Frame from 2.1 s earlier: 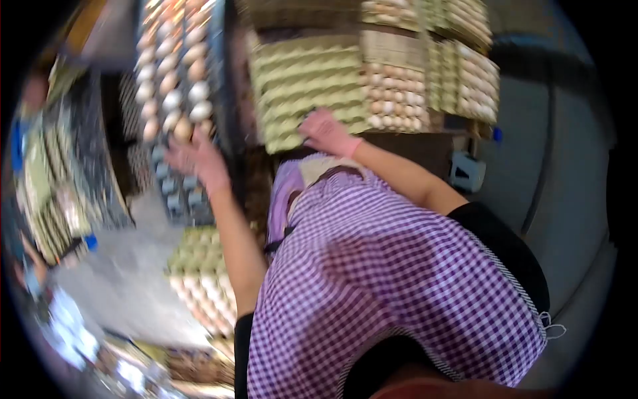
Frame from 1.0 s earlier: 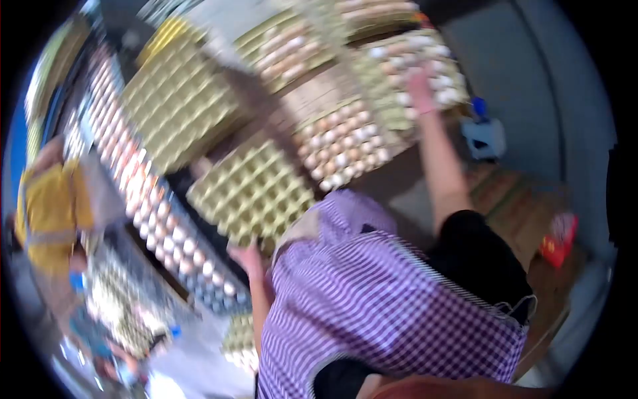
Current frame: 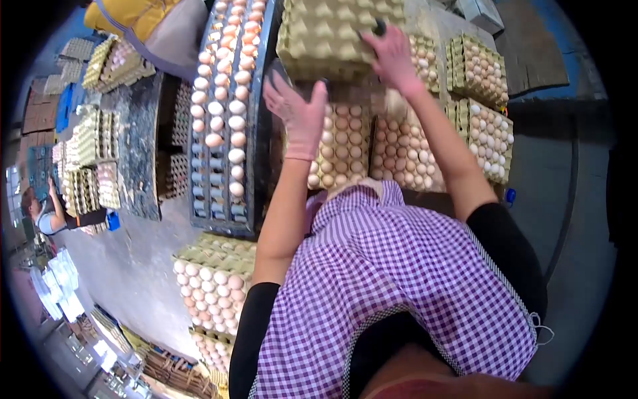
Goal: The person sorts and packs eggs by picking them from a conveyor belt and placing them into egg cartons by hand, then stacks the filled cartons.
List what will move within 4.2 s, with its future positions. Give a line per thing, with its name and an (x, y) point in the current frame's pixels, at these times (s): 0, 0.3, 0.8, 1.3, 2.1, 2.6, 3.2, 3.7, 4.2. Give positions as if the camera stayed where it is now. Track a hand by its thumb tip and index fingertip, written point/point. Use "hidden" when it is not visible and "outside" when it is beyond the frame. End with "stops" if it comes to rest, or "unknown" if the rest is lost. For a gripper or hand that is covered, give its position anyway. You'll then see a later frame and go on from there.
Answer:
empty green pulp egg tray: (337, 30) (322, 38) (259, 33) stops
stack of filled egg trays: (214, 351) (214, 351) (214, 351) (214, 351) (239, 326) (245, 328) (248, 326) (262, 334) (280, 298)
yellow-green pulp egg tray: hidden hidden hidden (232, 367) (232, 339) (239, 342) (247, 338) (260, 345) (276, 314)
left hand: (323, 89)/(273, 76) (288, 176)/(269, 167) (305, 202)/(294, 196) (309, 278)/(303, 270) (281, 350)/(268, 334) (269, 350)/(263, 341) (296, 324)/(292, 319) (302, 340)/(294, 334) (277, 329)/(278, 315)
right hand: (369, 58)/(364, 37) (338, 57)/(333, 32) (338, 50)/(337, 27) (341, 44)/(343, 19) (181, 320)/(189, 318) (206, 321)/(213, 312) (217, 337)/(222, 328) (223, 345)/(227, 337) (251, 282)/(255, 271)

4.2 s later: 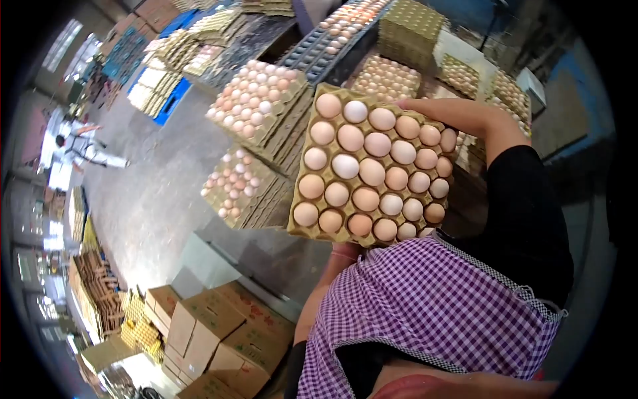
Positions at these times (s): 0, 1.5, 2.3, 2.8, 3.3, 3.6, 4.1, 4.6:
stack of filled egg trays: (374, 168) (406, 81) stops
yellow-green pulp egg tray: (374, 168) (408, 72) stops
handful of eggs: hidden (394, 31) (401, 32) (391, 22) (323, 53) (329, 40) hidden hidden
handful of eggs: hidden (435, 55) (440, 42) (417, 31) (330, 43) (338, 31) hidden hidden
handful of eggs: hidden hidden hidden hidden hidden hidden (407, 33) (387, 22)
handful of eggs: hidden hidden hidden hidden hidden hidden (438, 59) (445, 46)
left hand: (340, 213)/(346, 202) (367, 42)/(364, 39) (409, 33)/(411, 27) (389, 25)/(386, 21) (327, 52)/(317, 54) (335, 39)/(325, 36) (416, 55)/(422, 46) (387, 18)/(391, 20)
right hand: (373, 121)/(368, 129) (436, 37)/(435, 44) (434, 46)/(435, 39) (420, 35)/(417, 28) (336, 42)/(328, 40) (381, 13)/(380, 12) (433, 59)/(441, 54) (442, 45)/(441, 39)

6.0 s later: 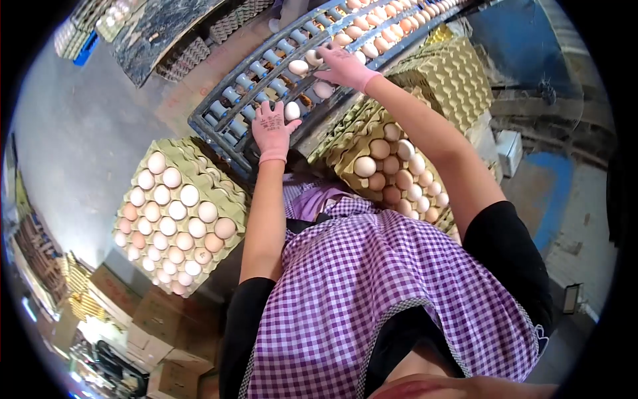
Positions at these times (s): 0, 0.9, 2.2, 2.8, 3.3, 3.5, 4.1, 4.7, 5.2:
handful of pale eggs: hidden (436, 127) (435, 128) (473, 144) (297, 73) (299, 66) hidden hidden hidden
handful of eggs: hidden hidden (410, 120) (419, 134) (280, 86) (269, 95) hidden hidden hidden
handful of eggs: hidden hidden hidden hidden hidden hidden hidden (377, 135) (382, 148)
handful of eggs: hidden hidden hidden hidden hidden hidden hidden (400, 145) (392, 160)
left hand: (299, 123)/(279, 108) (415, 167)/(430, 159) (416, 133)/(417, 114) (419, 136)/(421, 125) (285, 92)/(268, 84) (277, 96)/(254, 89) (245, 103)/(231, 95) (383, 129)/(395, 118) (380, 149)/(387, 135)
right hand: (317, 79)/(317, 59) (442, 193)/(451, 182) (432, 128)/(440, 115) (473, 139)/(471, 125) (304, 81)/(293, 57) (307, 78)/(297, 54) (258, 117)/(258, 106) (397, 153)/(407, 135) (392, 167)/(401, 158)

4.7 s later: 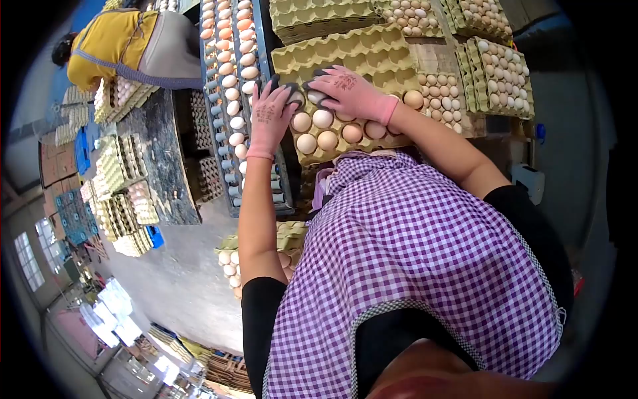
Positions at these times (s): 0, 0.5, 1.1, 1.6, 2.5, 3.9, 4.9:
handful of eggs: (297, 112) (305, 118) (291, 137) (264, 172) hidden hidden hidden
handful of eggs: (317, 96) (324, 114) (343, 110) (249, 155) hidden hidden hidden
brown and white eggs: hidden hidden hidden hidden (330, 142) (325, 138) (210, 144)
brown and white eggs: hidden hidden hidden hidden hidden (436, 96) (214, 117)
left hand: (294, 103)/(291, 86) (303, 123)/(298, 105) (306, 160)/(297, 135) (272, 173)/(257, 174) (275, 183)/(255, 188) (333, 145)/(324, 124) (212, 143)/(208, 145)
right hand: (323, 103)/(311, 83) (331, 118)/(330, 102) (349, 117)/(342, 101) (252, 156)/(246, 140) (234, 144)/(214, 136) (435, 85)/(417, 82) (218, 120)/(210, 108)

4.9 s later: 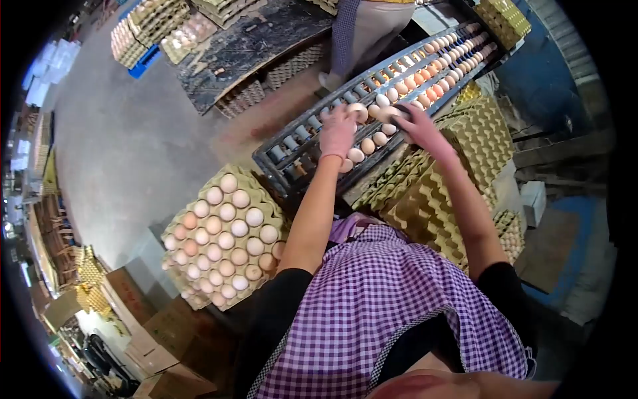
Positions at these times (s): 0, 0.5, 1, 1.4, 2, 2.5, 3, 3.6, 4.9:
yellow-green pulp egg tray: (434, 209) (434, 209) (434, 209) (434, 209) (434, 209) (434, 209) (445, 214) (533, 158) (482, 144)
brown and white eggs: (355, 114) (311, 120) (301, 130) hidden hidden hidden hidden hidden hidden
brown and white eggs: (389, 115) (340, 103) hidden hidden hidden hidden hidden hidden hidden
pair of eggs: hidden hidden (449, 262) (449, 262) (452, 231) (342, 134) hidden hidden hidden
handful of eggs: hidden hidden hidden hidden hidden hidden hidden (478, 174) (452, 174)
left hand: (359, 117)/(347, 109) (317, 128)/(303, 118) (306, 132)/(292, 120) (438, 242)/(450, 229) (452, 227)/(459, 216) (343, 149)/(337, 132) (420, 212)/(422, 182) (494, 216)/(497, 177) (453, 183)/(454, 175)
right hand: (393, 122)/(393, 106) (334, 96)/(342, 88) (447, 132)/(442, 116) (441, 276)/(452, 263) (459, 234)/(474, 220) (429, 214)/(446, 191) (441, 254)/(460, 235) (514, 176)/(536, 163) (471, 194)/(478, 179)

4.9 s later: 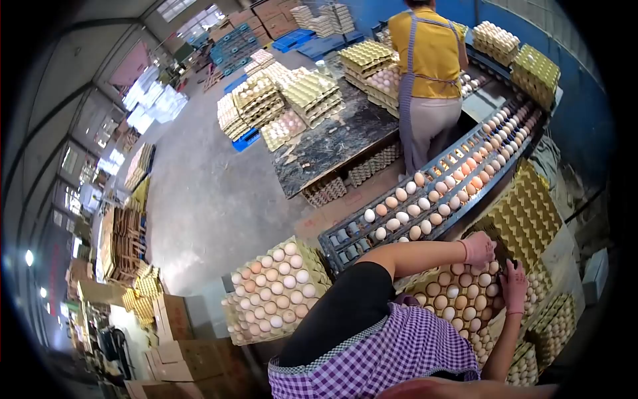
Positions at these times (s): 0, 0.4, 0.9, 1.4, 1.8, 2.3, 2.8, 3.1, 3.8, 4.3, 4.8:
handful of eggs: (480, 257) (479, 257) (423, 247) (373, 259) (366, 262) hidden hidden hidden hidden hidden hidden
handful of eggs: hidden (502, 267) (474, 246) (385, 251) (386, 247) hidden hidden hidden hidden hidden hidden
pair of white eggs: hidden hidden hidden hidden hidden hidden (485, 279) (509, 282) (409, 237) (366, 220) hidden
handful of eggs: hidden hidden hidden hidden hidden hidden (466, 257) (474, 261) (369, 235) (349, 227) (373, 214)
left hand: (482, 267)/(485, 259) (478, 275)/(483, 268) (427, 258)/(422, 244) (376, 268)/(369, 255) (365, 253)/(359, 240) (437, 248)/(431, 228) (467, 267)/(476, 258) (471, 273)/(475, 264) (372, 245)/(368, 233) (354, 234)/(348, 217) (374, 222)/(368, 204)
right hand: (503, 277)/(510, 260) (496, 274)/(499, 262) (477, 257)/(478, 239) (395, 253)/(385, 245) (383, 236)/(375, 225) (467, 265)/(471, 252) (478, 282)/(492, 276) (507, 279)/(509, 276) (407, 246)/(409, 227) (369, 224)/(362, 211) (453, 234)/(458, 218)

